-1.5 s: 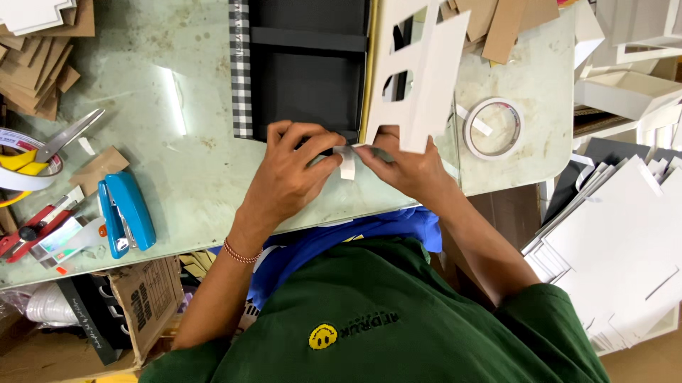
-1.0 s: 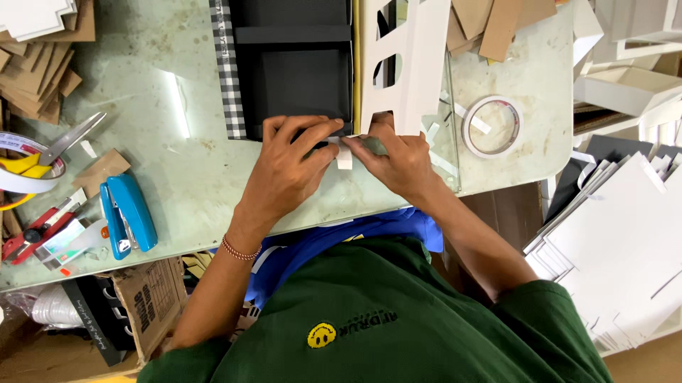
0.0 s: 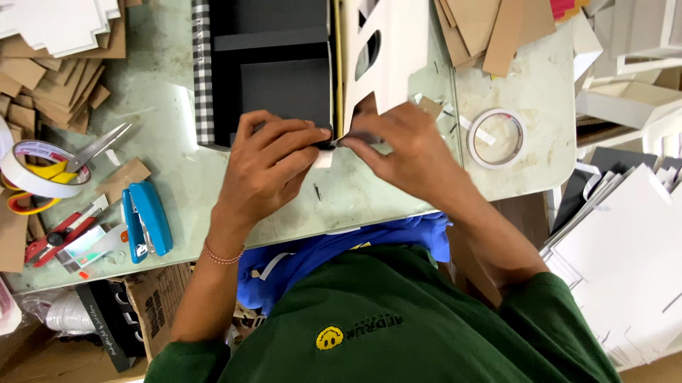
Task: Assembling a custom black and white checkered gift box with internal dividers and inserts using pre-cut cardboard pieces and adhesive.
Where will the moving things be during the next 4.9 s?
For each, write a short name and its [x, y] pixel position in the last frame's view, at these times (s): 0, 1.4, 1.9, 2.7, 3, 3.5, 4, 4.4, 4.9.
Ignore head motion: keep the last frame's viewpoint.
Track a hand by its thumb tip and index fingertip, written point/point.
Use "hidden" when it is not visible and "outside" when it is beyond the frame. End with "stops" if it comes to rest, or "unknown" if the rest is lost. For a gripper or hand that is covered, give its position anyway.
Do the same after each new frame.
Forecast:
black gift box with checkered edge and cut-out flaps: [288, 59] [257, 129] [253, 125] [262, 114] [263, 118] [255, 131] [250, 135] [263, 116] [275, 106]
left hand: [318, 142]/[317, 158] [268, 210]/[278, 209] [268, 212]/[273, 213] [298, 213]/[297, 219] [291, 211]/[293, 225] [267, 215]/[279, 217] [264, 211]/[276, 210] [284, 179]/[293, 201] [301, 177]/[310, 193]
right hand: [347, 137]/[353, 127] [315, 187]/[251, 70] [314, 189]/[251, 63] [309, 187]/[259, 40] [325, 192]/[266, 35] [302, 208]/[239, 48] [295, 218]/[234, 67] [314, 227]/[251, 52] [328, 196]/[260, 61]

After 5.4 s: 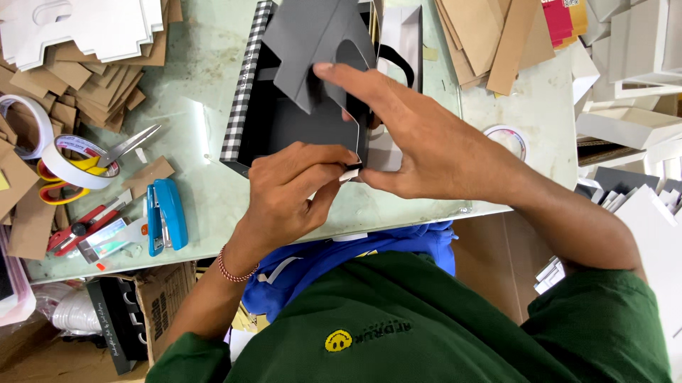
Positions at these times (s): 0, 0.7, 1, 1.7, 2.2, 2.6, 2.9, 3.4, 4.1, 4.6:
black gift box with checkered edge and cut-out flaps: [311, 90] [316, 91] [322, 101] [323, 102] [322, 102] [331, 106] [341, 104] [341, 114] [328, 119] [327, 116]
white tape backing strip: hidden hidden hidden hidden hidden hidden hidden hidden [353, 207] [338, 209]
left hand: [336, 162]/[341, 174] [343, 183]/[343, 182] [345, 184]/[348, 183] [344, 191]/[351, 190] [349, 186]/[348, 191] [362, 201]/[352, 181] [344, 194]/[346, 182] [243, 118]/[221, 83] [341, 237]/[347, 234] [332, 224]/[335, 215]
right hand: [356, 176]/[322, 74] [359, 191]/[344, 124] [366, 186]/[348, 141] [362, 182]/[352, 134] [362, 183]/[353, 131] [454, 120]/[451, 111] [484, 55]/[478, 22] [412, 165]/[408, 157] [361, 211]/[359, 225] [344, 211]/[348, 225]

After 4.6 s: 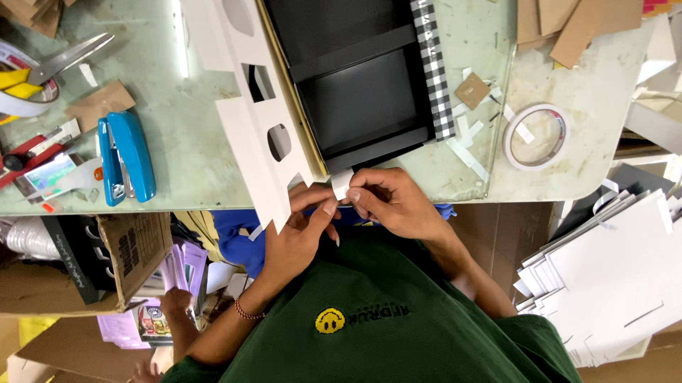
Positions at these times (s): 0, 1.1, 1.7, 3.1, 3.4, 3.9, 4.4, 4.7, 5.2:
white tape backing strip: [341, 185] [335, 181] [333, 179] [330, 181] [326, 183] [330, 187] [309, 188] [307, 194] [312, 199]
left hand: [332, 202]/[336, 191] [330, 199]/[337, 197] [328, 197]/[336, 195] [326, 197]/[327, 190] [318, 186]/[320, 193] [323, 191]/[327, 184] [285, 197]/[287, 198] [285, 200]/[284, 214] [310, 179]/[290, 160]
right hand: [348, 189]/[350, 207] [341, 183]/[348, 204] [339, 182]/[348, 204] [336, 184]/[346, 205] [334, 192]/[341, 208] [339, 196]/[344, 212] [345, 200]/[350, 216] [356, 199]/[359, 217] [362, 175]/[360, 171]

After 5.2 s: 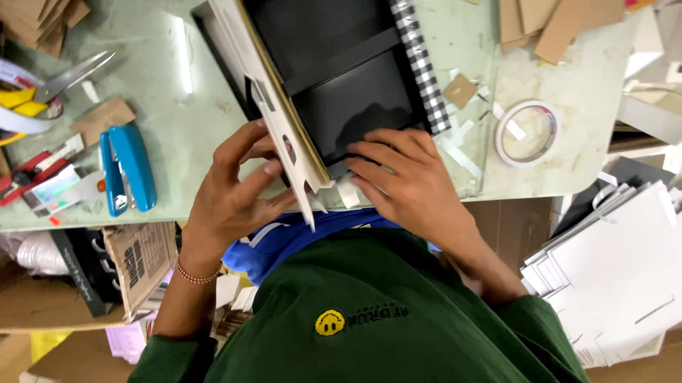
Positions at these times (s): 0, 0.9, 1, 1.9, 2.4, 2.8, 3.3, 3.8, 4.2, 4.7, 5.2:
black gift box with checkered edge and cut-out flaps: [330, 69] [334, 70] [334, 70] [335, 67] [380, 30] [355, 10] [314, 34] [329, 37] [336, 31] [352, 29] [351, 33]
left hand: [304, 181]/[281, 162] [329, 172]/[340, 163] [330, 173]/[341, 161] [319, 175]/[307, 160] [318, 213]/[307, 208] [331, 195]/[320, 188] [299, 185]/[284, 188] [310, 188]/[299, 197] [317, 188]/[305, 198] [328, 186]/[310, 199] [334, 183]/[314, 200]
right hand: [353, 176]/[352, 172] [353, 174]/[358, 176] [352, 178]/[362, 178] [344, 172]/[341, 165] [350, 165]/[386, 167] [334, 172]/[361, 170] [313, 187]/[308, 168] [325, 190]/[329, 179] [335, 189]/[337, 184] [370, 243]/[354, 177] [338, 206]/[335, 166]

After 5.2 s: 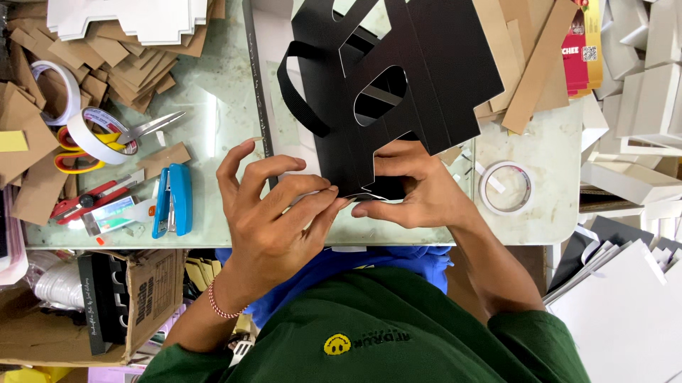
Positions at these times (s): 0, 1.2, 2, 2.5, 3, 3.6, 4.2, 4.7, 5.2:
black gift box with checkered edge and cut-out flaps: [362, 96] [350, 116] [362, 111] [360, 111] [360, 110] [362, 108] [358, 112] stops
left hand: [347, 189]/[333, 200] [348, 211]/[357, 195] [372, 180]/[359, 187] [376, 181]/[357, 189] [375, 177]/[362, 187] [374, 179]/[363, 184] [375, 177]/[358, 183] [376, 178]/[357, 183] [373, 171]/[356, 184]
right hand: [349, 215]/[348, 184] [357, 199]/[374, 193] [376, 205]/[376, 209] [379, 208]/[378, 214] [387, 199]/[379, 204] [378, 201]/[375, 202] [380, 211]/[377, 212] [382, 209]/[379, 208] [376, 195]/[375, 194]

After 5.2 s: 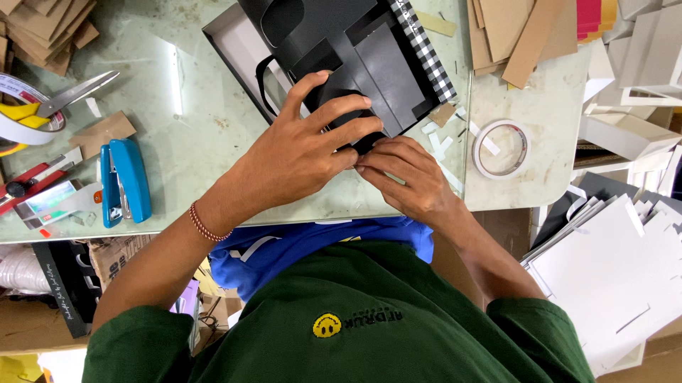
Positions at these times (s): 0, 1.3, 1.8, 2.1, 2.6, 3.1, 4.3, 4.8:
black gift box with checkered edge and cut-out flaps: [334, 64] [336, 62] [335, 60] [336, 60] [335, 57] [340, 54] [329, 40] [263, 23]
left hand: [357, 140]/[338, 156] [355, 140]/[342, 151] [361, 140]/[361, 134] [359, 139]/[359, 137] [353, 143]/[367, 142] [306, 159]/[292, 137] [325, 151]/[300, 140] [257, 117]/[238, 135]
right hand: [362, 168]/[361, 169] [366, 162]/[364, 157] [369, 158]/[362, 155] [363, 157]/[358, 156] [358, 161]/[360, 153] [373, 155]/[380, 146] [347, 136]/[337, 124] [297, 124]/[287, 110]

